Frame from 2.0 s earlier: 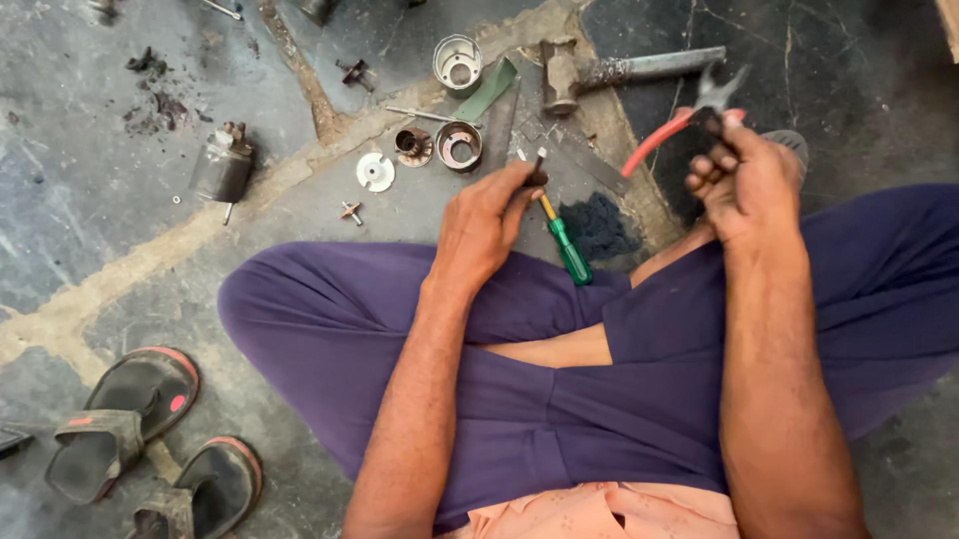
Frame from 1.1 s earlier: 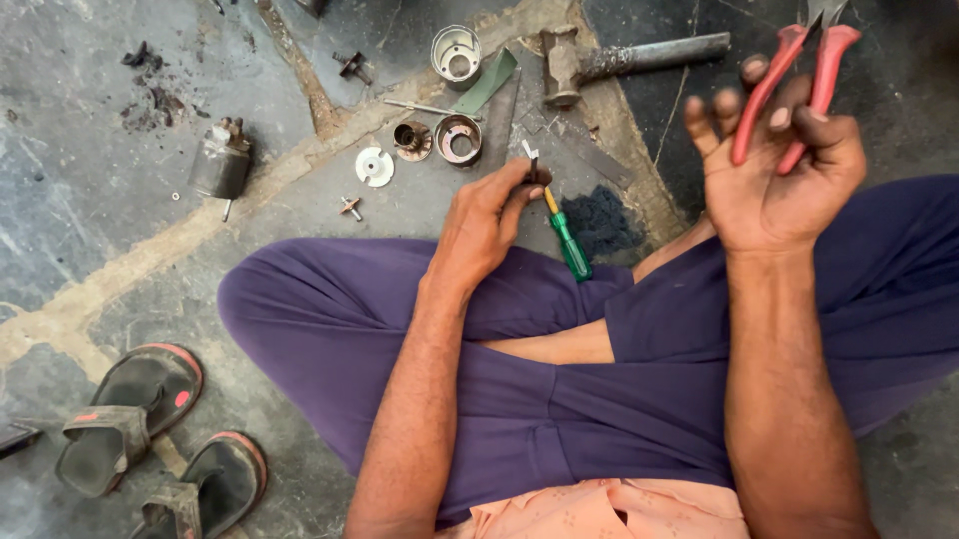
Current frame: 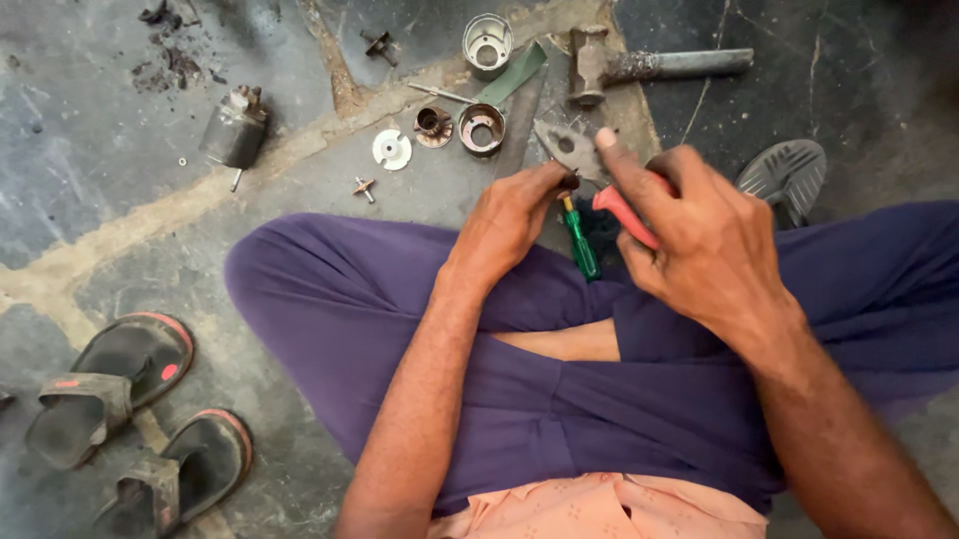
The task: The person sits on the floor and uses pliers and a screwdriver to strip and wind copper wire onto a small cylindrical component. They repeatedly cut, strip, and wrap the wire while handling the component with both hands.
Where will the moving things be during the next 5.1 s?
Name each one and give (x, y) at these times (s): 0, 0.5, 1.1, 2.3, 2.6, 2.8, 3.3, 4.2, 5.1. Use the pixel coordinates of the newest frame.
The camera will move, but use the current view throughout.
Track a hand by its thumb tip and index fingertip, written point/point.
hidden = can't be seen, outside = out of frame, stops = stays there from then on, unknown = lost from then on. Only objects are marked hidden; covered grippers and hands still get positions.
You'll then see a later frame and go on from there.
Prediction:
red-handled pliers: (602, 183) (607, 201) (726, 160) (693, 177) (693, 175) (685, 179) (806, 208) (652, 132) (707, 102)
thin metal rod: (569, 180) (565, 178) (553, 162) (570, 163) (561, 162) (570, 164) (572, 162) (562, 139) (562, 139)
left hand: (556, 193)/(569, 176) (560, 195)/(568, 181) (552, 184)/(555, 170) (560, 182)/(564, 157) (558, 178)/(559, 156) (552, 183)/(564, 156) (547, 182)/(562, 157) (545, 212)/(532, 168) (546, 192)/(544, 147)
right hand: (631, 235)/(607, 141) (623, 249)/(614, 163) (682, 196)/(744, 125) (641, 217)/(690, 138) (642, 217)/(689, 139) (637, 214)/(686, 132) (694, 206)/(739, 133) (614, 165)/(633, 126) (643, 156)/(659, 147)

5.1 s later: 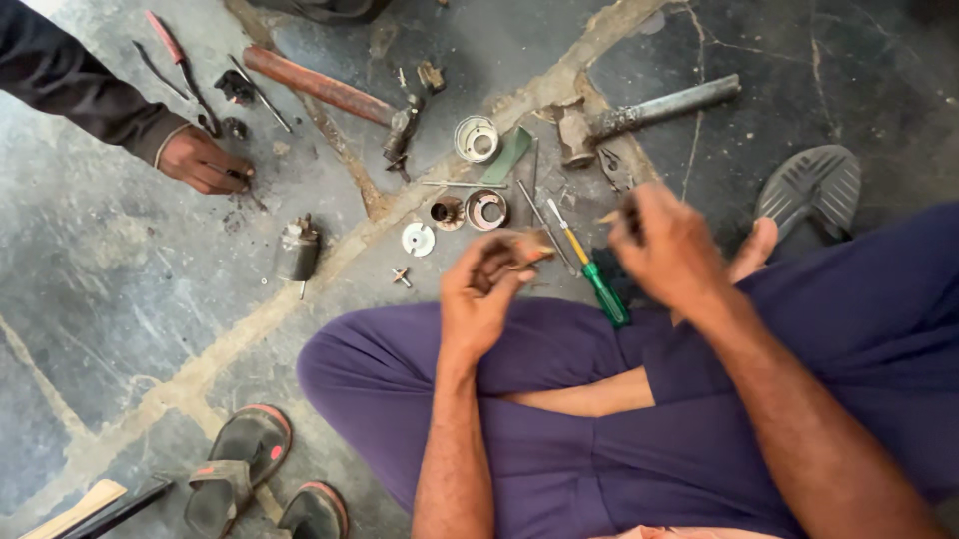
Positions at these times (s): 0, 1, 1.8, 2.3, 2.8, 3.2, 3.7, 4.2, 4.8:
green-handled screwdriver: (587, 265) (580, 269) (542, 265) (552, 263) (553, 270) (553, 272) (553, 271) (549, 270) (541, 274)
copper wire coil bobbin: (524, 255) (469, 240) (440, 232) (461, 239) (461, 237) (458, 235) (464, 238) stops
left hand: (525, 272)/(514, 233) (482, 257)/(465, 220) (422, 224)/(430, 209) (463, 216)/(463, 213) (459, 214)/(457, 203) (458, 213)/(457, 202) (470, 213)/(471, 218) (458, 214)/(465, 215) (446, 220)/(457, 218)
right hand: (610, 223)/(624, 211) (573, 249)/(598, 233) (549, 296)/(523, 252) (575, 297)/(537, 259) (579, 306)/(541, 267) (579, 304)/(546, 268) (579, 303)/(547, 267) (570, 298)/(540, 266) (562, 307)/(538, 265)

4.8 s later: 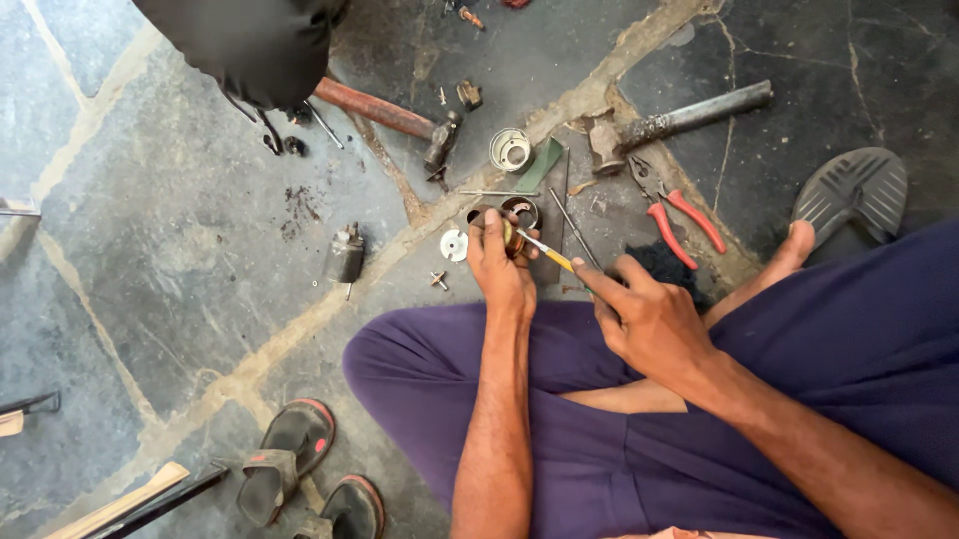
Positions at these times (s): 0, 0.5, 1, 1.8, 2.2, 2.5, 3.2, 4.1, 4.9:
green-handled screwdriver: (581, 273) (584, 276) (589, 272) (591, 259) (591, 270) (566, 288) (565, 297) (580, 286) (577, 292)
copper wire coil bobbin: (508, 237) (506, 238) (515, 234) (508, 235) (499, 228) (487, 239) (494, 242) (501, 241) (510, 241)
left hand: (488, 216)/(499, 214) (484, 218)/(496, 219) (498, 217)/(513, 214) (477, 219)/(501, 213) (462, 225)/(508, 206) (452, 226)/(494, 211) (465, 220)/(500, 220) stops
right hand: (599, 303)/(575, 260) (608, 311)/(580, 268) (611, 305)/(584, 266) (608, 293)/(584, 255) (603, 290)/(596, 252) (593, 310)/(576, 274) (585, 321)/(572, 283) (598, 310)/(584, 274) (597, 315)/(584, 281)

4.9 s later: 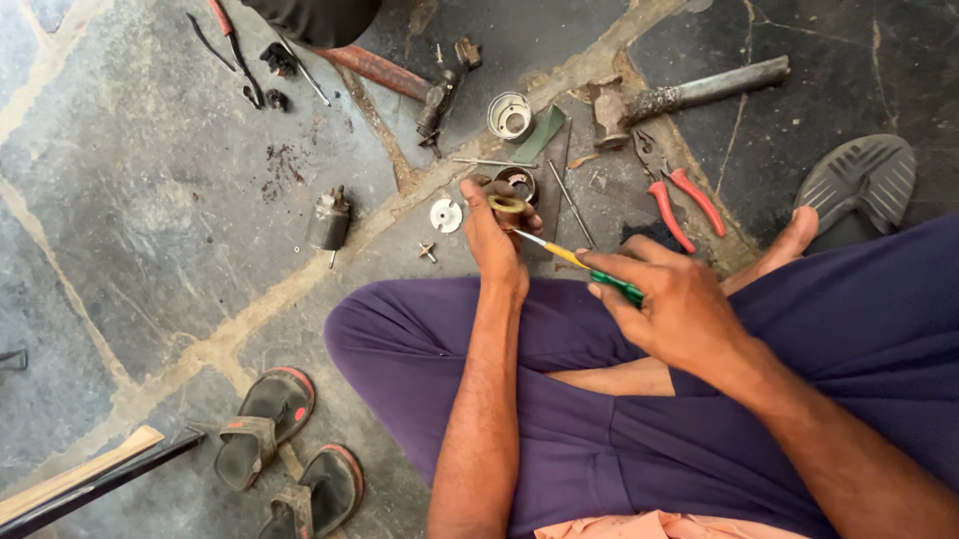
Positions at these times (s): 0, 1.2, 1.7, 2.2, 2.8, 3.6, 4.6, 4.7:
red-handled pliers: (668, 181) (668, 181) (668, 181) (668, 181) (658, 173) (579, 265) (576, 268) (571, 267)
green-handled screwdriver: (584, 266) (583, 263) (630, 270) (602, 266) (548, 272) stops
copper wire coil bobbin: (508, 211) (498, 208) (547, 229) (566, 233) (495, 201) (507, 199) (519, 205) (517, 207)
left hand: (464, 188)/(509, 192) (446, 192)/(499, 196) (501, 206)/(551, 205) (534, 204)/(561, 210) (457, 198)/(505, 189) (505, 192)/(509, 179) (479, 198)/(520, 180) (476, 198)/(526, 186)
right hand: (598, 292)/(587, 257) (582, 269)/(577, 234) (591, 265)/(587, 235) (594, 259)/(601, 234) (654, 216)/(686, 165) (575, 288)/(564, 275) (567, 280)/(567, 245) (568, 278)/(563, 243)

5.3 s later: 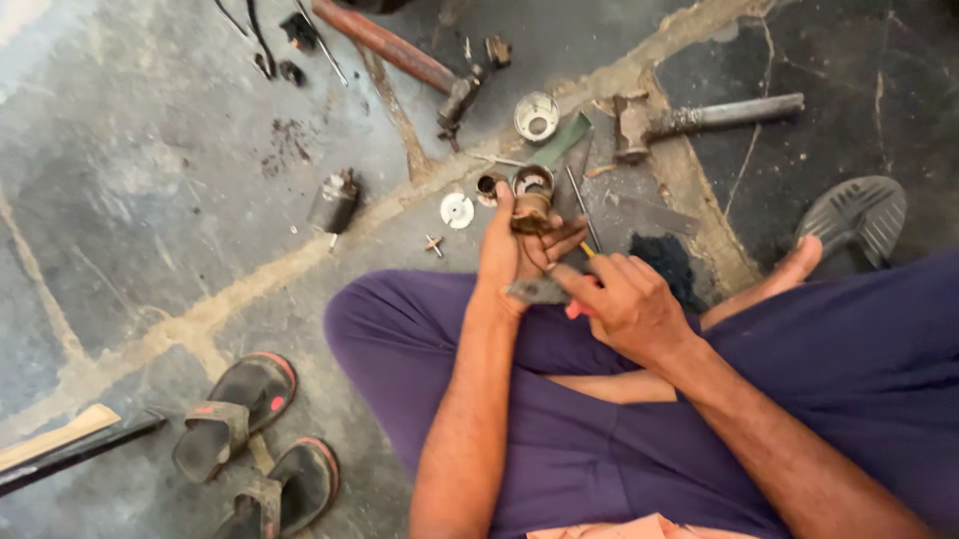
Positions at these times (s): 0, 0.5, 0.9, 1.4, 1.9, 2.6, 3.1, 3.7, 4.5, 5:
red-handled pliers: (566, 296) (608, 259) (606, 247) (598, 264) (684, 209) (610, 256) (609, 252) (665, 215) (680, 226) (680, 226)
green-handled screwdriver: (589, 253) (589, 253) (589, 253) (589, 253) (589, 253) (589, 253) (589, 253) (589, 253) (788, 190) (743, 224)
copper wire coil bobbin: (530, 213) (529, 219) (538, 223) (539, 225) (531, 227) (555, 213) (558, 214) (542, 215) (595, 259) (594, 262)
left hand: (494, 189)/(540, 209) (493, 186)/(538, 201) (502, 187)/(550, 206) (513, 188)/(547, 218) (494, 190)/(540, 214) (536, 214)/(553, 198) (558, 210)/(555, 203) (511, 200)/(531, 200) (604, 252)/(601, 245) (591, 276)/(594, 244)
right hand: (578, 298)/(559, 268) (623, 267)/(604, 220) (629, 261)/(598, 214) (608, 271)/(604, 236) (675, 208)/(665, 211) (599, 269)/(614, 207) (620, 270)/(613, 219) (650, 248)/(680, 206) (704, 265)/(712, 238) (684, 303)/(672, 281)

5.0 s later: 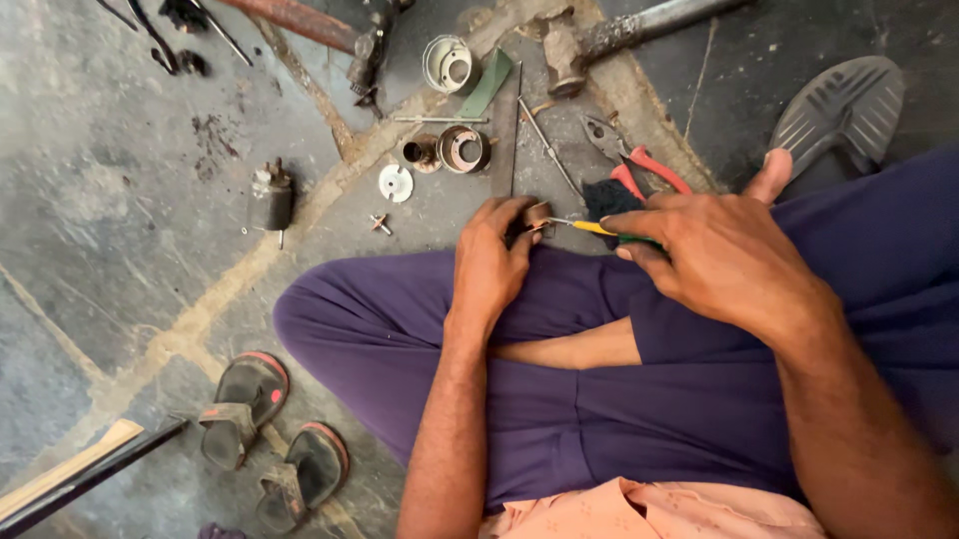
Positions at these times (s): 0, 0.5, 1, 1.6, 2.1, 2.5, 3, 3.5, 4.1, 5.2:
green-handled screwdriver: (611, 231) (594, 243) (585, 247) (568, 274) (569, 261) (573, 249) (582, 218) (616, 163) (522, 212) (522, 212)
copper wire coil bobbin: (535, 217) (532, 221) (533, 231) (527, 225) (520, 214) (518, 206) (536, 190) (501, 171) (511, 176) (542, 180)
left hand: (534, 233)/(530, 196) (517, 237)/(523, 203) (511, 243)/(533, 207) (509, 238)/(521, 206) (522, 229)/(518, 207) (526, 221)/(509, 192) (553, 207)/(526, 188) (511, 197)/(497, 170) (489, 183)/(513, 169) (540, 209)/(530, 191)
right hand: (631, 256)/(618, 230) (628, 267)/(614, 237) (613, 261)/(601, 233) (609, 315)/(580, 266) (600, 298)/(574, 254) (593, 275)/(585, 230) (599, 232)/(599, 206) (624, 176)/(627, 139) (531, 195)/(527, 151) (689, 60)/(691, 68)

